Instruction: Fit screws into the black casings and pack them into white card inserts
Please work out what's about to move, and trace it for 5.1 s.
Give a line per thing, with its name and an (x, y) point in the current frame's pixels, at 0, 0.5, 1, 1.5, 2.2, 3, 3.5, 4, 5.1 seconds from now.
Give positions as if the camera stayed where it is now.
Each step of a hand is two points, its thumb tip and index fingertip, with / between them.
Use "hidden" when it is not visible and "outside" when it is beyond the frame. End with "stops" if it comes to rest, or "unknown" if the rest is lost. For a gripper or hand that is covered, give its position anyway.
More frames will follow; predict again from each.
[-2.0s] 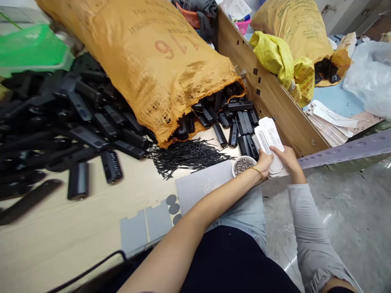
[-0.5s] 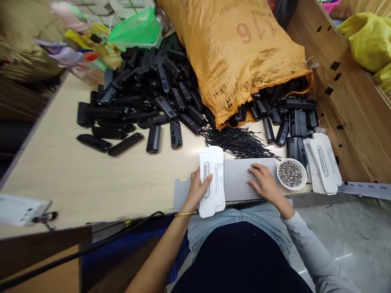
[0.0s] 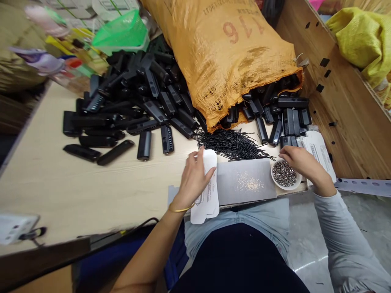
stack of flat white cartons: (206, 189) (205, 178) stops
black plastic casing: (261, 130) (265, 133) (243, 152) (235, 156) (237, 156) (241, 147) (244, 155) (242, 154) hidden
white printed carton: hidden hidden hidden hidden hidden hidden hidden (209, 176) (222, 193)
left hand: (216, 166)/(206, 148) (265, 129)/(266, 130) (243, 145)/(245, 144) (231, 149)/(235, 149) (233, 150)/(236, 149) (246, 141)/(241, 137) (249, 152)/(243, 145) (220, 188)/(210, 169) (225, 175)/(236, 169)
right hand: (279, 154)/(280, 157) (284, 167)/(283, 168) (266, 160)/(267, 159) (256, 163)/(256, 161) (259, 165)/(256, 165) (275, 161)/(273, 162) (246, 163)/(249, 152) (243, 160)/(247, 152) (237, 162)/(243, 159)

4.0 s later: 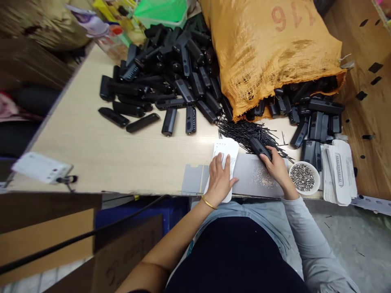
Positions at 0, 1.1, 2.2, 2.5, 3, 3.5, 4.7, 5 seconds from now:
black plastic casing: (260, 149) hidden (262, 149) (262, 149) (269, 139) (260, 154) hidden hidden
white printed carton: (225, 163) (242, 182) (270, 185) (267, 188) (242, 163) (266, 156) (277, 157) (276, 158)
left hand: (234, 177)/(227, 156) (252, 163)/(257, 161) unknown
right hand: (261, 154)/(265, 147) (262, 154)/(268, 152) (279, 161)/(275, 160) (267, 151)/(263, 155) (267, 144)/(271, 128) (278, 140)/(276, 146) (276, 156)/(275, 153) (279, 159)/(276, 156)

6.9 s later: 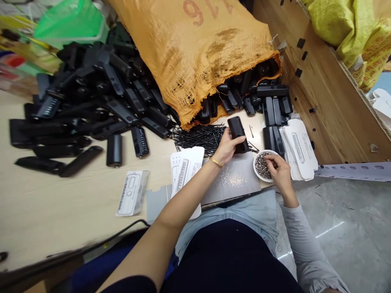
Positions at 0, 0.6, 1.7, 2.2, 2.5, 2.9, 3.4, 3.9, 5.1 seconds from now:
black plastic casing: (238, 134) (224, 155) (232, 163) (260, 189) (239, 153) (218, 150) (238, 143) (238, 143) (244, 131)
white printed carton: hidden hidden hidden hidden hidden (189, 180) (178, 198) (212, 194) (209, 171)
left hand: (246, 137)/(239, 126) (221, 149)/(227, 147) (237, 168)/(231, 157) (254, 178)/(257, 179) (228, 151)/(235, 149) (192, 186)/(182, 168) (182, 179)/(209, 174) (216, 173)/(207, 153) (223, 171)/(214, 156)
right hand: (268, 161)/(264, 159) (248, 164)/(249, 160) (267, 161)/(268, 157) (266, 133)/(275, 119) (229, 148)/(233, 136) (210, 156)/(209, 146) (202, 159)/(212, 157) (218, 156)/(218, 156) (252, 138)/(243, 127)

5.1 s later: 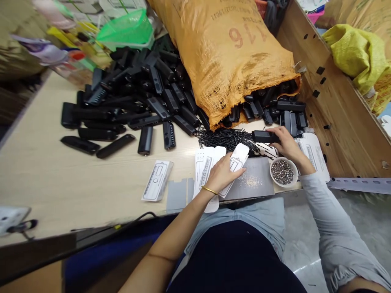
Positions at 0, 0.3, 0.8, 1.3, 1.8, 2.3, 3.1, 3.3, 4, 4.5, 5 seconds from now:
black plastic casing: (265, 137) (250, 151) (237, 152) hidden hidden hidden hidden hidden hidden hidden hidden
white printed carton: (234, 168) (233, 171) (237, 151) (243, 150) (244, 157) (219, 155) (164, 180) stops
black plastic casing: hidden hidden hidden hidden hidden hidden (238, 107) (242, 111) (239, 155) (239, 154) (243, 151)
left hand: (245, 169)/(236, 155) (245, 169)/(240, 153) (244, 160)/(233, 141) (248, 161)/(241, 141) (252, 163)/(237, 138) (230, 158)/(217, 145) (236, 114)/(231, 104) (243, 118)/(236, 106) (230, 150)/(234, 149) (231, 150)/(234, 150) (235, 152)/(233, 146)
right hand: (270, 144)/(263, 133) (260, 151)/(245, 151) (249, 148)/(251, 149) (253, 147)/(251, 144) (249, 155)/(246, 151) (262, 158)/(258, 146) (283, 166)/(281, 166) (286, 165)/(285, 164) (256, 164)/(257, 163) (256, 164)/(254, 164) (262, 166)/(263, 160)

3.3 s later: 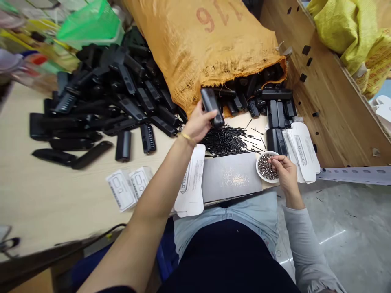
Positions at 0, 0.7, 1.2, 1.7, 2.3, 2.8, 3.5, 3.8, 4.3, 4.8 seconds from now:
black plastic casing: (212, 107) (212, 157) (210, 156) (201, 155) (218, 156) (211, 156) (197, 156) (197, 156) (197, 156) (223, 134)
white printed carton: hidden hidden hidden hidden (188, 176) (185, 177) (208, 191) (214, 190) (225, 184) (211, 160)
left hand: (219, 113)/(212, 100) (211, 150)/(214, 149) (210, 150)/(214, 149) (209, 153)/(206, 146) (225, 162)/(219, 143) (191, 174)/(185, 156) (215, 166)/(207, 151) (223, 170)/(206, 150) (226, 192)/(221, 166) (220, 170)/(208, 147)
right hand: (272, 160)/(272, 159) (237, 163)/(240, 161) (237, 162)/(235, 163) (245, 163)/(246, 158) (231, 155)/(231, 157) (198, 154)/(201, 154) (219, 155)/(221, 153) (218, 153)/(222, 156) (226, 151)/(226, 151) (233, 127)/(244, 107)

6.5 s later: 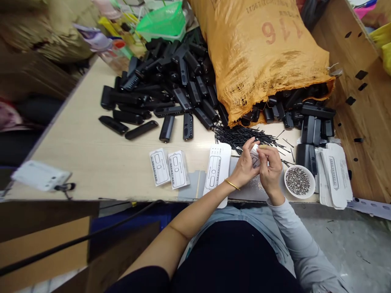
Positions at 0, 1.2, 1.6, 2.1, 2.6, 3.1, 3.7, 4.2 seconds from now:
white printed carton: (255, 155) (203, 167) stops
black plastic casing: hidden hidden (244, 119) (247, 122) (264, 154) (257, 155) (256, 157) (267, 165)
left hand: (265, 163)/(254, 140) (238, 130)/(240, 123) (242, 119)/(246, 115) (243, 124)/(250, 114) (260, 160)/(261, 148) (251, 142)/(254, 143) (250, 149)/(255, 149) (273, 169)/(268, 159)
right hand: (262, 155)/(258, 151) (292, 176)/(293, 178) (294, 175)/(292, 177) (300, 176)/(299, 171) (280, 167)/(281, 165) (277, 169)/(277, 168) (277, 170)/(276, 170) (301, 171)/(301, 169)

